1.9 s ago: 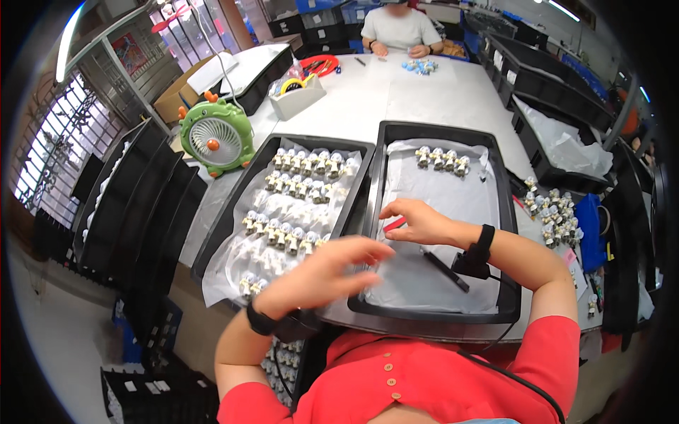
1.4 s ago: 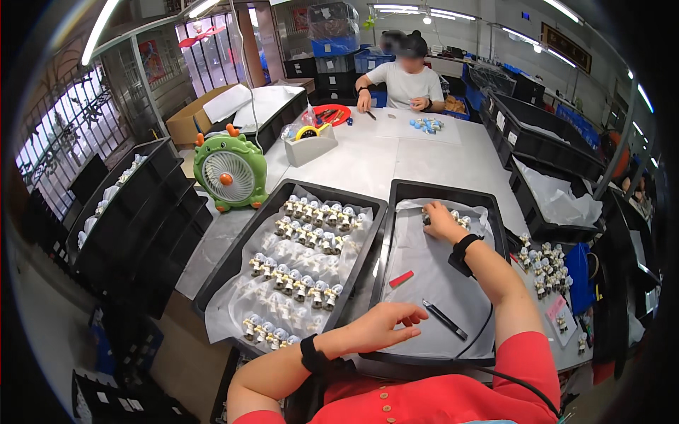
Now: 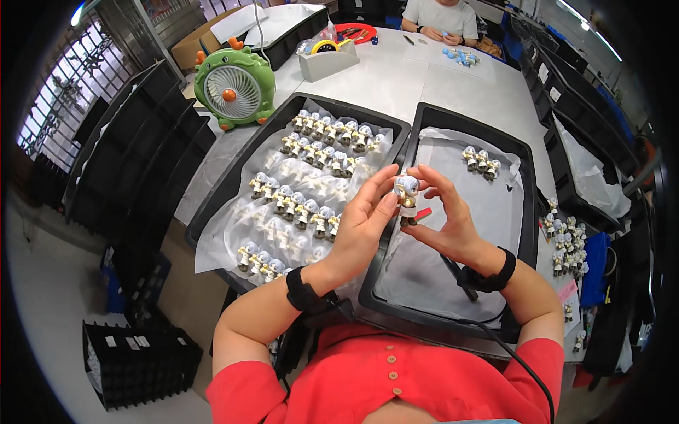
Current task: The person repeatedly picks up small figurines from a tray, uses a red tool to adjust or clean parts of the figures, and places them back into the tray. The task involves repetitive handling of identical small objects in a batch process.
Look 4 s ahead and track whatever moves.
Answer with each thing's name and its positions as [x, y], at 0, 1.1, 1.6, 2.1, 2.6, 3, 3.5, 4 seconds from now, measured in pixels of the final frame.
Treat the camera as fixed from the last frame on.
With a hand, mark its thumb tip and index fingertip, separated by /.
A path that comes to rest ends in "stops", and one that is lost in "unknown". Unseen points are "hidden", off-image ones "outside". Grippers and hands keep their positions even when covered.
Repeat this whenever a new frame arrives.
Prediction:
small white figurine with pale blue hair: [406, 198] [406, 204] [409, 207] [408, 206] [409, 210] [410, 209] [409, 210] [404, 212]
left hand: [394, 195]/[394, 166] [412, 221]/[402, 178] [400, 210]/[401, 174] [395, 208]/[397, 172] [398, 205]/[401, 176] [399, 203]/[403, 179] [409, 213]/[408, 181] [414, 226]/[410, 189]
right hand: [407, 229]/[421, 166] [403, 234]/[411, 180] [405, 241]/[417, 168] [404, 240]/[414, 171] [404, 240]/[412, 178] [405, 237]/[415, 178] [406, 237]/[410, 186] [402, 244]/[406, 195]

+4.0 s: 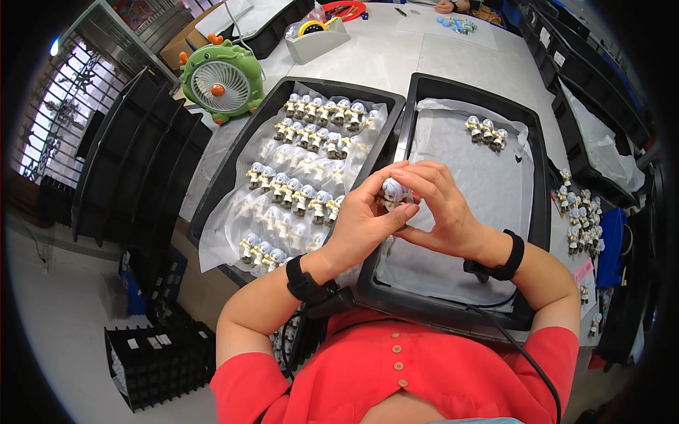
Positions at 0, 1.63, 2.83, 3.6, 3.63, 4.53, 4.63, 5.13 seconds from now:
left hand: [411, 207]/[406, 166] [403, 192]/[403, 164] [408, 200]/[402, 164] [398, 207]/[400, 157] [398, 207]/[400, 157] [395, 201]/[404, 155] [396, 203]/[407, 157] [400, 205]/[408, 158]

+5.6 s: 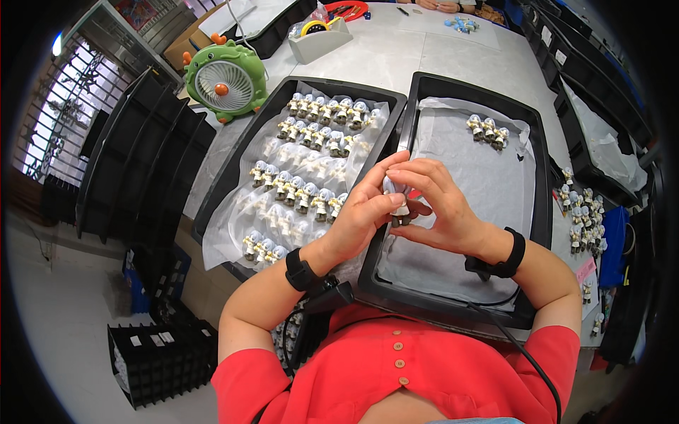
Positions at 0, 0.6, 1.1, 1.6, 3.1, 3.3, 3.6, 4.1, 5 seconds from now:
small white figurine with pale blue hair: [397, 200] [401, 195] [402, 193] [403, 192] [407, 185] [408, 185] [407, 185] [404, 186] [403, 190]
left hand: [401, 195]/[408, 154] [382, 169]/[408, 154] [380, 165]/[403, 155] [381, 169]/[396, 156] [408, 199]/[394, 152] stops
right hand: [400, 228]/[395, 176] [402, 222]/[400, 167] [402, 223]/[403, 160] [404, 221]/[407, 155] [406, 210]/[404, 159] stops

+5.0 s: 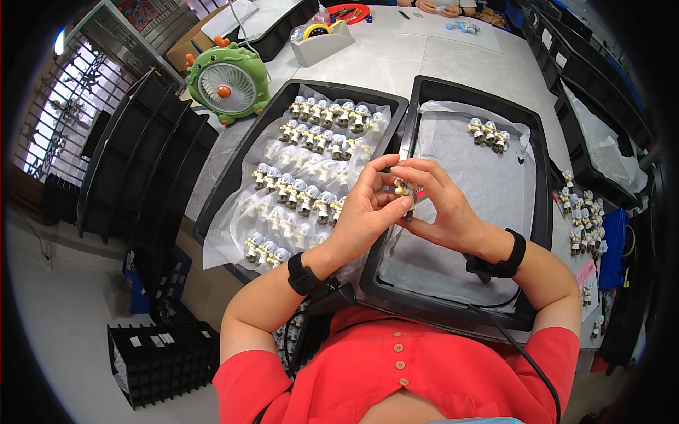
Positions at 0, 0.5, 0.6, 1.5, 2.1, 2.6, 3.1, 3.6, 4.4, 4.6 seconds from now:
small white figurine with pale blue hair: [404, 193] [399, 199] [399, 198] [409, 188] [408, 185] [412, 191] [329, 188] [232, 224] [248, 240] [242, 234]
left hand: [406, 200]/[397, 158] [407, 206]/[400, 168] [408, 206]/[400, 166] [410, 203]/[398, 149] [413, 201]/[397, 152] [418, 211]/[409, 168] [346, 191]/[337, 161] [238, 224]/[237, 210] [250, 238]/[250, 225] [245, 238]/[249, 220]

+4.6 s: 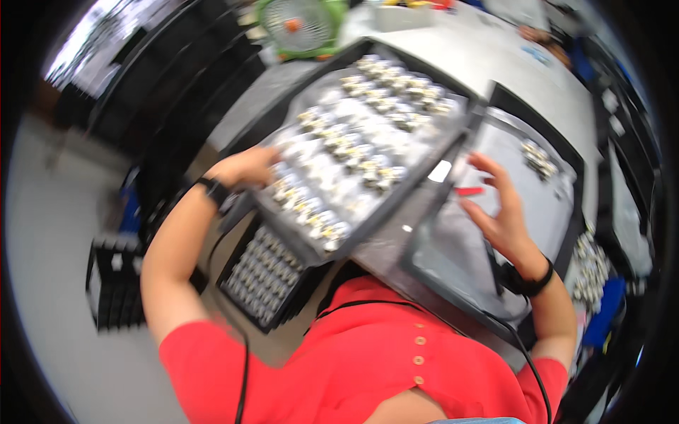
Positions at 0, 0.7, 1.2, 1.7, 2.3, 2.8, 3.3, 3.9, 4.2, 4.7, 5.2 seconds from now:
small white figurine with pale blue hair: [530, 152] [528, 150] [513, 154] [492, 157] [459, 166] [441, 178] [440, 174] [443, 172] [452, 164] [461, 158] [461, 163]
left hand: [271, 179]/[279, 161] [464, 263]/[485, 237] [473, 211]/[480, 198] [474, 188]/[474, 141] [449, 136]/[475, 139] [426, 127]/[467, 155] [419, 134]/[453, 150] [422, 137]/[453, 144] [426, 131]/[455, 136] [462, 167]/[457, 125] [462, 167]/[461, 133]
right hand: [468, 203]/[478, 157] [531, 161]/[527, 141] [519, 162]/[520, 137] [495, 169]/[497, 141] [467, 200]/[474, 151] [455, 212]/[473, 144] [455, 209]/[472, 181] [455, 205]/[463, 184] [469, 191]/[477, 157] [485, 171]/[469, 158] [482, 173]/[468, 178]

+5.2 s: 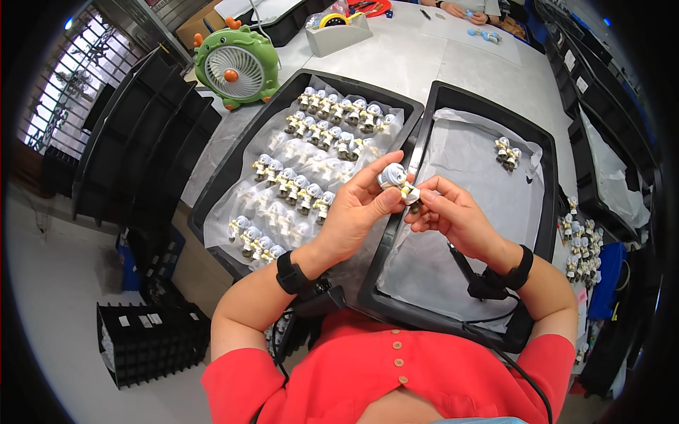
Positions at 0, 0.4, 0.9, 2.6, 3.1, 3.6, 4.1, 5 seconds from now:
small white figurine with pale blue hair: [401, 185] [405, 190] [404, 193] [397, 194] [286, 154] [231, 212] [235, 214] [229, 231]
left hand: [398, 192]/[398, 154] [407, 203]/[401, 157] [414, 214]/[406, 161] [410, 208]/[403, 162] [305, 163]/[303, 138] [230, 215]/[231, 200] [231, 218]/[232, 204] [289, 282]/[284, 253]
right hand: [427, 190]/[415, 197] [418, 201]/[407, 201] [416, 208]/[415, 210] [412, 219]/[413, 187] [426, 208]/[422, 174] [424, 213]/[418, 192] [421, 217]/[416, 205] [413, 228]/[409, 215]

